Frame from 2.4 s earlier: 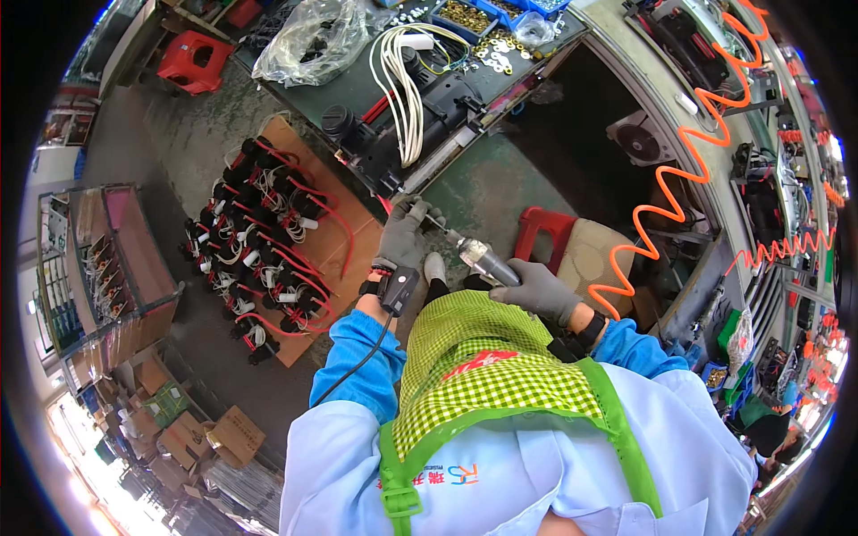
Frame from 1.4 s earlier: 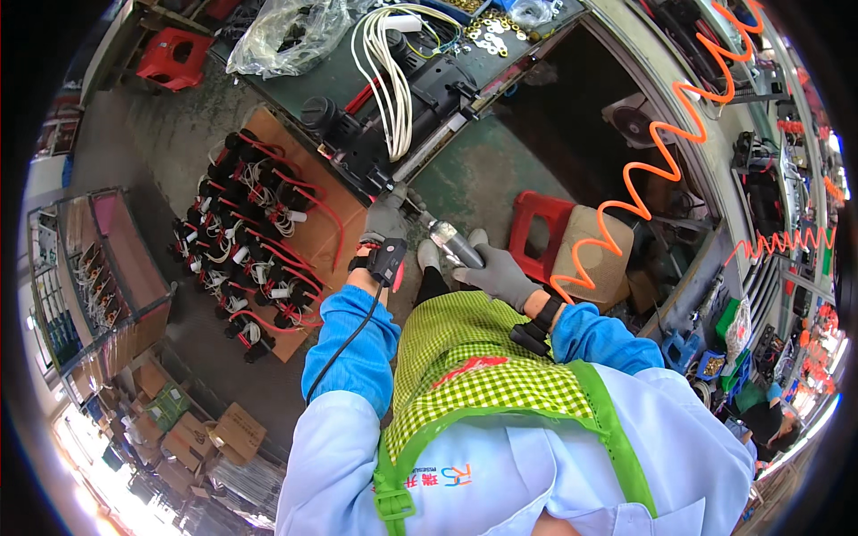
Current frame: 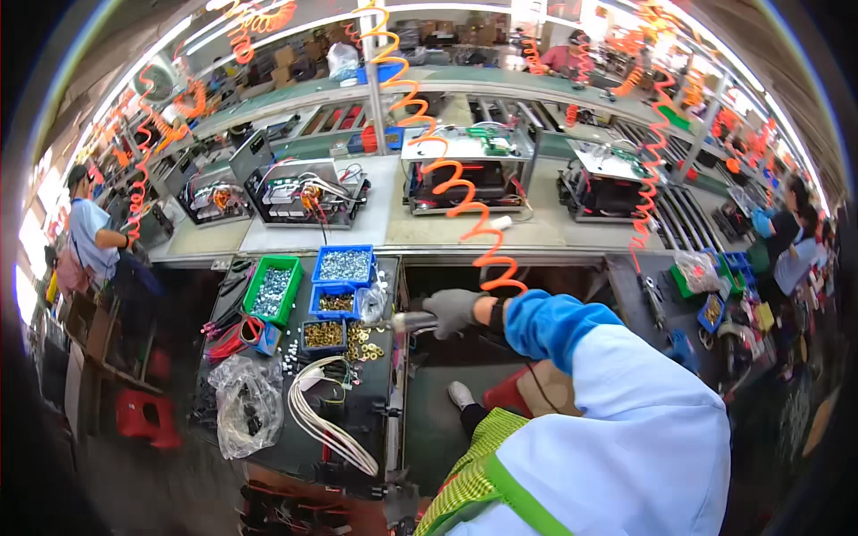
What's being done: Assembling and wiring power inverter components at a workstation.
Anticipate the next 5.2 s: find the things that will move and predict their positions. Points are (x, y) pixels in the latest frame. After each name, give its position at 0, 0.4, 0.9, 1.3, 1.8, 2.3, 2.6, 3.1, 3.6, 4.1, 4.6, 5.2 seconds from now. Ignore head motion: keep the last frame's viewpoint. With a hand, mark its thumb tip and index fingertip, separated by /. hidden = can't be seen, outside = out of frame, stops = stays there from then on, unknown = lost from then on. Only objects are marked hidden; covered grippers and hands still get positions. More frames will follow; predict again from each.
pneumatic screwdriver: (418, 322) (319, 312) (323, 317) hidden hidden hidden hidden hidden hidden hidden hidden hidden
inverter unit with fitted top plate: (466, 167) (466, 167) (466, 167) (466, 167) (466, 167) (480, 172) (502, 166) (570, 188) (620, 186) stops
beige pallet board: (466, 228) (466, 228) (466, 228) (466, 228) (473, 248) (484, 244) (496, 245) (568, 201) (608, 209) stops
open inverter chassis with wiring: (306, 192) (306, 192) (306, 192) (306, 192) (306, 192) (306, 192) (306, 192) (306, 192) (313, 193) (328, 193) (410, 174) (484, 184)
light gray pallet board: (322, 233) (322, 233) (322, 233) (322, 233) (322, 233) (322, 233) (322, 233) (322, 233) (366, 165) (369, 159) (417, 141) (486, 141)
left hand: (398, 475)/(407, 471) (406, 495)/(411, 492) (375, 383)/(375, 381) (402, 228)/(405, 228) (394, 171)/(397, 169) (428, 157)/(421, 148) (432, 161)/(415, 156) (537, 160)/(523, 167) (366, 214)/(349, 214) (396, 212)/(375, 223) (501, 223)/(503, 223) (464, 173)/(462, 161)
right hand: (441, 335)/(435, 316) (344, 299)/(334, 297) (343, 309)/(321, 301) (474, 271)/(473, 261) (536, 262)/(552, 251) (513, 259)/(539, 248) (536, 257)/(559, 247) (580, 268)/(586, 276) (553, 241)/(558, 247) (494, 204)/(493, 206) (443, 196)/(442, 180) (538, 198)/(534, 191)

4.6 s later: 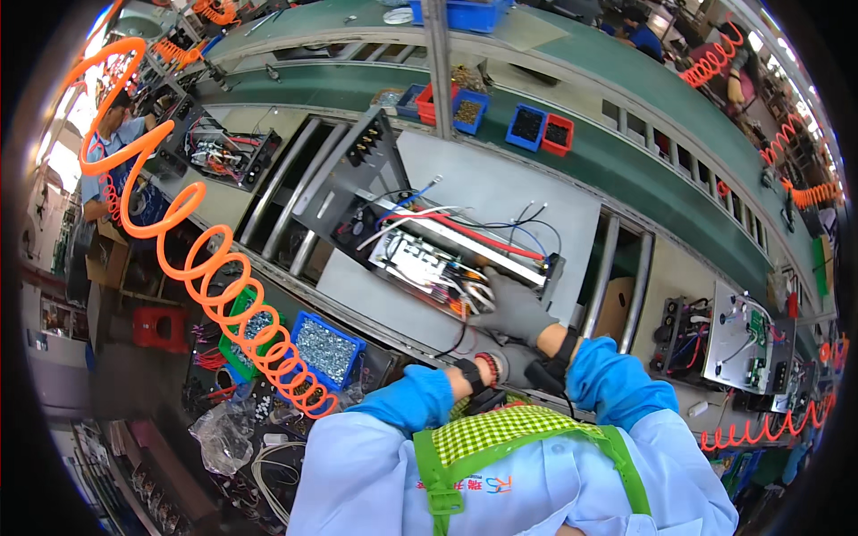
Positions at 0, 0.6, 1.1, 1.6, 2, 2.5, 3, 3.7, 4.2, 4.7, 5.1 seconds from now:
open inverter chassis with wiring: (436, 255) (552, 308) (559, 316) (569, 329) (581, 322) hidden hidden hidden hidden hidden hidden
light gray pallet board: (463, 208) (585, 255) (608, 267) (608, 267) (608, 267) hidden hidden hidden hidden hidden hidden
red stool with beige cushion: hidden hidden hidden (542, 470) (515, 498) (502, 466) stops
left hand: (539, 382)/(546, 369) (530, 275)/(540, 245) (515, 372)/(540, 370) (591, 381)/(613, 369) (569, 349)/(595, 331) (551, 402)/(566, 402) outside outside outside outside outside
right hand: (473, 322)/(491, 269) (613, 359)/(617, 342) (593, 428)/(599, 413) (521, 479)/(525, 466) outside outside/(390, 532) outside outside outside outside outside

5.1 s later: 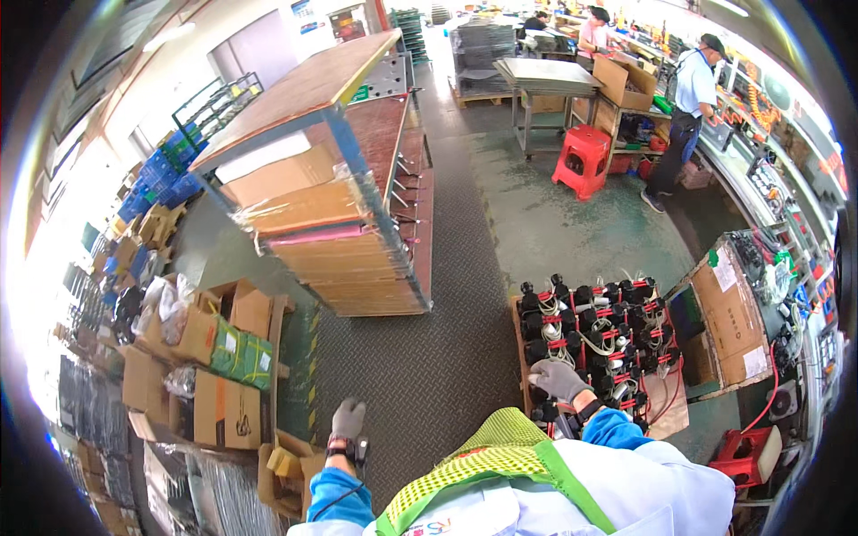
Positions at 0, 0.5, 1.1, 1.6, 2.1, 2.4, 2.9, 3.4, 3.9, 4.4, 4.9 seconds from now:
metal plate with green circuit boards: (382, 78) (382, 78) (382, 78) (382, 78) (383, 73) (409, 80) (481, 66) (542, 168) (518, 304) (451, 458) outside
metal plate with green circuit boards: hidden hidden hidden hidden (365, 104) (365, 104) (389, 97) (479, 111) (567, 198) (589, 287) (617, 391)
left hand: (364, 405)/(358, 400) (454, 223)/(452, 224) (411, 106)/(406, 104) (402, 94)/(405, 89) (391, 88)/(388, 89) (390, 107)/(388, 108) (430, 100)/(428, 102) (481, 92)/(483, 92) (579, 175)/(583, 178) (608, 274)/(618, 275) (638, 365)/(640, 369)
right hand: (533, 377)/(536, 371) (532, 167)/(535, 164) (462, 96)/(463, 95) (427, 85)/(427, 76) (394, 78)/(394, 81) (427, 76)/(426, 77) (488, 89)/(490, 86) (540, 191)/(549, 193) (507, 329)/(514, 341) (436, 476)/(442, 485) outside

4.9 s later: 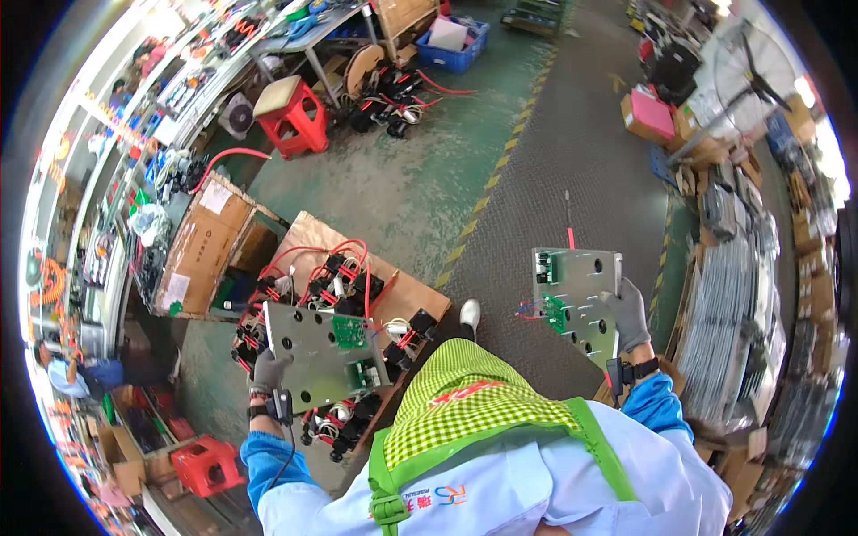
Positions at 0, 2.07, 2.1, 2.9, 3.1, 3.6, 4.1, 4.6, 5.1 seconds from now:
metal plate with green circuit boards: (579, 303) (274, 99) (271, 100) (212, 53) (207, 46) (189, 67) (188, 74) (189, 65) (185, 82)
metal plate with green circuit boards: (322, 355) (265, 228) (264, 231) (190, 139) (190, 139) hidden hidden hidden hidden
left hand: (289, 359)/(290, 350) (250, 222)/(250, 226) (249, 222)/(249, 226) (199, 105)/(211, 88) (187, 91)/(198, 82) (175, 93)/(179, 91) (165, 92)/(174, 88) (167, 72)/(176, 69) (172, 84)/(176, 84)
right hand: (605, 295)/(604, 288) (297, 73)/(298, 74) (293, 72)/(295, 74) (213, 19)/(214, 21) (232, 4)/(229, 8) (220, 22)/(220, 27) (237, 33)/(238, 37) (218, 40)/(220, 42) (202, 59)/(203, 62)

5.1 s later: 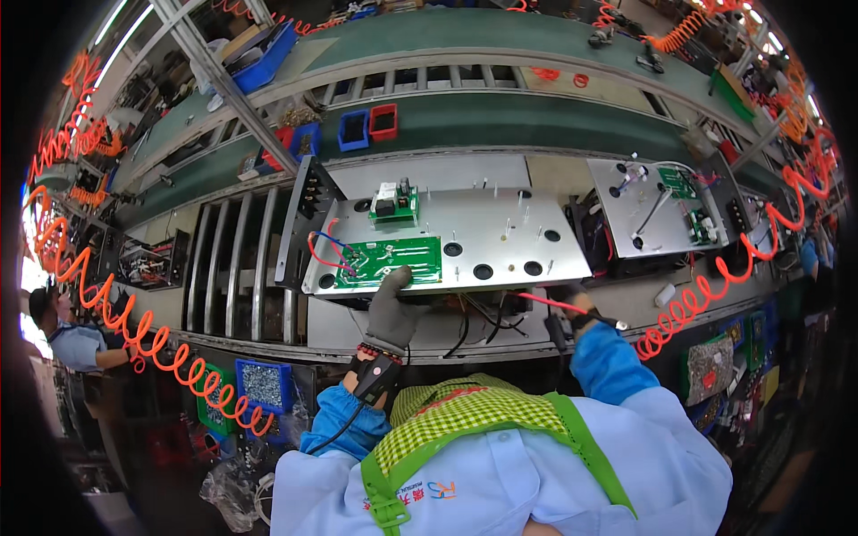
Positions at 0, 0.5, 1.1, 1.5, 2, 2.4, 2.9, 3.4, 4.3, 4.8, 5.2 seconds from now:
open inverter chassis with wiring: (436, 297) (436, 297) (396, 293) (409, 283) stops
metal plate with green circuit boards: (449, 241) (430, 249) (414, 243) (431, 236) (431, 236) (431, 236) (446, 233) (443, 236) (368, 275) stops
left hand: (400, 273)/(416, 263) (379, 311)/(385, 307) (314, 301)/(305, 289) (386, 341)/(389, 324) (455, 315)/(474, 302) (441, 300)/(443, 290) (401, 231)/(408, 213) (429, 228)/(434, 223) (384, 281)/(379, 259) (349, 301)/(339, 282) (320, 299)/(311, 281)
right hand: (535, 262)/(531, 252) (558, 257)/(547, 247) (535, 240)/(529, 242) (546, 313)/(541, 311) (459, 345)/(464, 318) (458, 318)/(471, 276) (456, 305)/(448, 301) (448, 289)/(445, 289) (461, 300)/(471, 285) (467, 272)/(481, 263) (496, 266)/(506, 260)

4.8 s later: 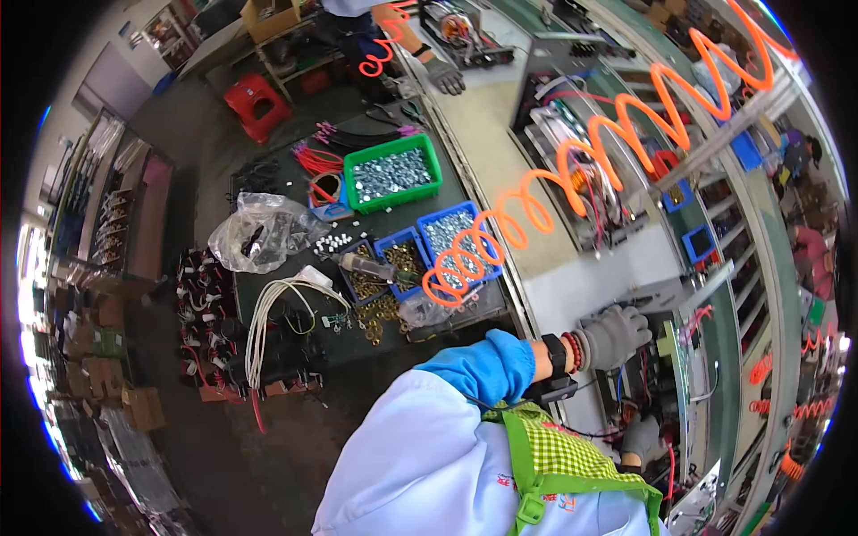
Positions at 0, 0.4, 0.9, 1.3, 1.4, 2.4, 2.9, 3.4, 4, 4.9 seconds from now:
metal plate with green circuit boards: (694, 395) (694, 395) (694, 395) (694, 395) (694, 395) (694, 395) (694, 395) (692, 434) (684, 412) (706, 430)
left hand: (629, 353)/(643, 336) (603, 305)/(613, 286) (560, 367)/(568, 358) (550, 368)/(558, 356) (550, 368)/(556, 356) (609, 456)/(640, 442) (613, 457)/(624, 452) (697, 417)/(697, 415) (685, 403)/(685, 402) (692, 415)/(714, 409)
right hand: (639, 413)/(645, 418) (643, 429)/(648, 433) (656, 423)/(657, 431) (653, 423)/(654, 425) (652, 421)/(653, 421) (607, 493)/(615, 471) (640, 471)/(636, 464) (635, 403)/(637, 397) (639, 406)/(641, 401) (607, 444)/(603, 440)

